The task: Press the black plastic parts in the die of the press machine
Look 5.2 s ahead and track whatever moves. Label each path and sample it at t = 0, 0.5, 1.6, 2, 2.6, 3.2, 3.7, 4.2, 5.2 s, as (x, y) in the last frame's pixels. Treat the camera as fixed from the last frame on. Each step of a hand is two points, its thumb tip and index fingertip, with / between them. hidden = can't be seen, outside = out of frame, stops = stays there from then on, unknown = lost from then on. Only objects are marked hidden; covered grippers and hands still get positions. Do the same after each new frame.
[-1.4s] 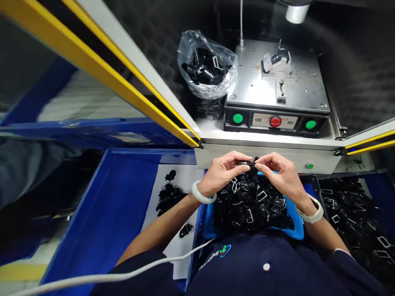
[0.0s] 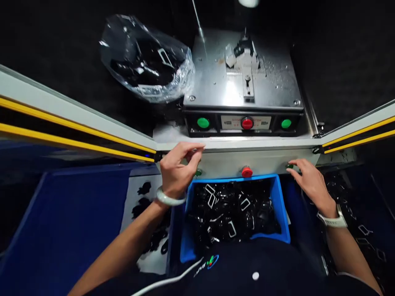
black plastic part: (243, 47) (243, 47) (243, 47) (243, 47) (243, 47) (243, 47) (247, 37) hidden hidden
black plastic part: hidden hidden (217, 180) (223, 176) (242, 163) (243, 138) (225, 46) (241, 45) (241, 45)
right hand: (290, 167)/(289, 164) (290, 165)/(289, 165) (269, 206)/(263, 206) (262, 197)/(253, 187) (249, 163)/(251, 157) (250, 136)/(252, 132) (239, 36)/(254, 33) (296, 183)/(296, 170) (270, 190)/(264, 187)

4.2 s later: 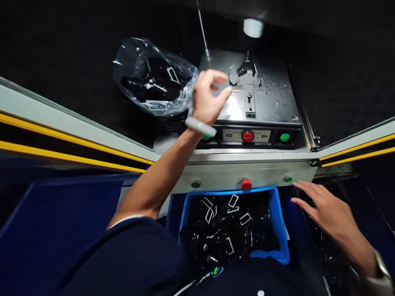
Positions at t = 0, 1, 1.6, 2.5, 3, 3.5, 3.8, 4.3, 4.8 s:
black plastic part: hidden hidden hidden (232, 188) (225, 85) (244, 68) (244, 67) (244, 67) hidden
right hand: (296, 197)/(295, 183) (269, 202)/(263, 199) unknown

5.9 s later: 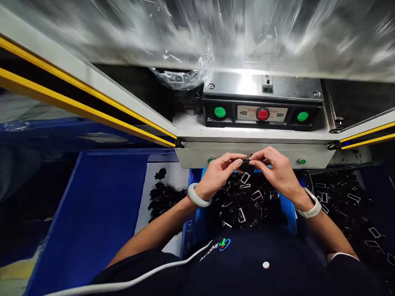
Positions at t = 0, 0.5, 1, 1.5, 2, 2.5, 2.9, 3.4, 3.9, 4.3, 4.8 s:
black plastic part: (246, 163) (238, 69) (265, 32) (264, 36) (264, 36) (264, 36) (264, 36) (264, 36) (264, 36) (267, 28) hidden
black plastic part: hidden hidden hidden hidden hidden hidden (229, 178) (242, 174) (246, 159) (243, 50) hidden
left hand: (245, 162)/(248, 159) (243, 67)/(237, 66) (273, 20)/(267, 16) (215, 158)/(214, 150) (216, 161)/(216, 152) (231, 196)/(235, 196) (227, 171)/(225, 179) (236, 160)/(240, 171) (249, 157)/(249, 154) (241, 39)/(238, 41) unknown
right hand: (250, 162)/(249, 163) (252, 25)/(270, 20) (319, 162)/(324, 145) (304, 163)/(302, 160) (297, 167)/(294, 164) (275, 191)/(269, 191) (276, 192)/(273, 192) (257, 177)/(258, 174) (258, 152)/(257, 154) (255, 24)/(272, 18) (319, 174)/(322, 162)

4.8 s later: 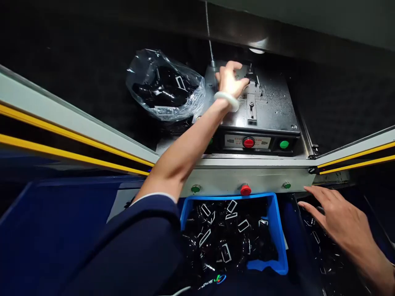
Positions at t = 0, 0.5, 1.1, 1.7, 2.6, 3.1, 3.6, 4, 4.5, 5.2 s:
black plastic part: hidden hidden hidden hidden (247, 87) (248, 78) hidden hidden hidden hidden
black plastic part: hidden hidden hidden hidden (237, 203) (227, 91) (247, 78) (247, 85) stops
right hand: (302, 202)/(305, 188) (289, 186)/(286, 183) (266, 223)/(261, 223) (265, 218)/(263, 217) (243, 205)/(247, 206) (239, 72)/(258, 68) (301, 199)/(304, 183) (290, 187)/(287, 185) (289, 187)/(287, 183) (263, 224)/(259, 225)

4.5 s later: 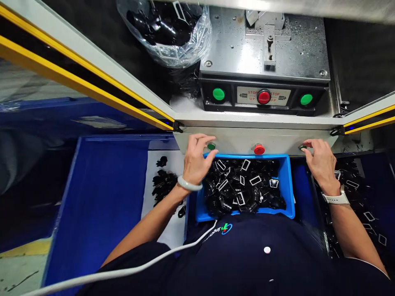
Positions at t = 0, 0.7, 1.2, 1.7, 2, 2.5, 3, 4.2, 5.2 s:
black plastic part: hidden hidden (244, 159) (252, 156) (252, 147) (242, 17) outside hidden hidden
left hand: (217, 149)/(216, 140) (253, 179)/(257, 182) (246, 159)/(241, 157) (240, 148)/(252, 152) (249, 148)/(254, 143) outside/(234, 7) outside (252, 168)/(259, 167) (251, 154)/(252, 151)
right hand: (304, 148)/(303, 144) (274, 182)/(270, 183) (276, 182)/(269, 182) (261, 160)/(265, 160) (256, 151)/(259, 152) outside (322, 152)/(327, 141) (277, 173)/(270, 172) (276, 163)/(271, 155)

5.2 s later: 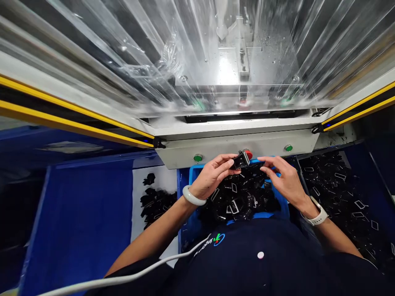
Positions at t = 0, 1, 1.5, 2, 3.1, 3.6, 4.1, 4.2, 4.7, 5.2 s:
black plastic part: (241, 160) (217, 28) (233, 7) (233, 14) stops
black plastic part: hidden hidden hidden hidden hidden hidden hidden hidden (239, 164) (240, 142)
left hand: (236, 161)/(238, 158) (213, 16)/(210, 23) (236, 6)/outside (199, 157)/(197, 147) (235, 176)/(240, 178) (233, 169)/(237, 167) (255, 177)/(258, 181) (253, 177)/(255, 183) (236, 157)/(236, 158) (245, 142)/(243, 139)
right hand: (263, 167)/(258, 160) outside (306, 151)/(309, 138) (291, 148)/(289, 146) (267, 181)/(260, 178) (263, 176)/(261, 177) (267, 175)/(264, 176) (267, 175)/(264, 175) (261, 165)/(263, 161) (248, 146)/(252, 144)

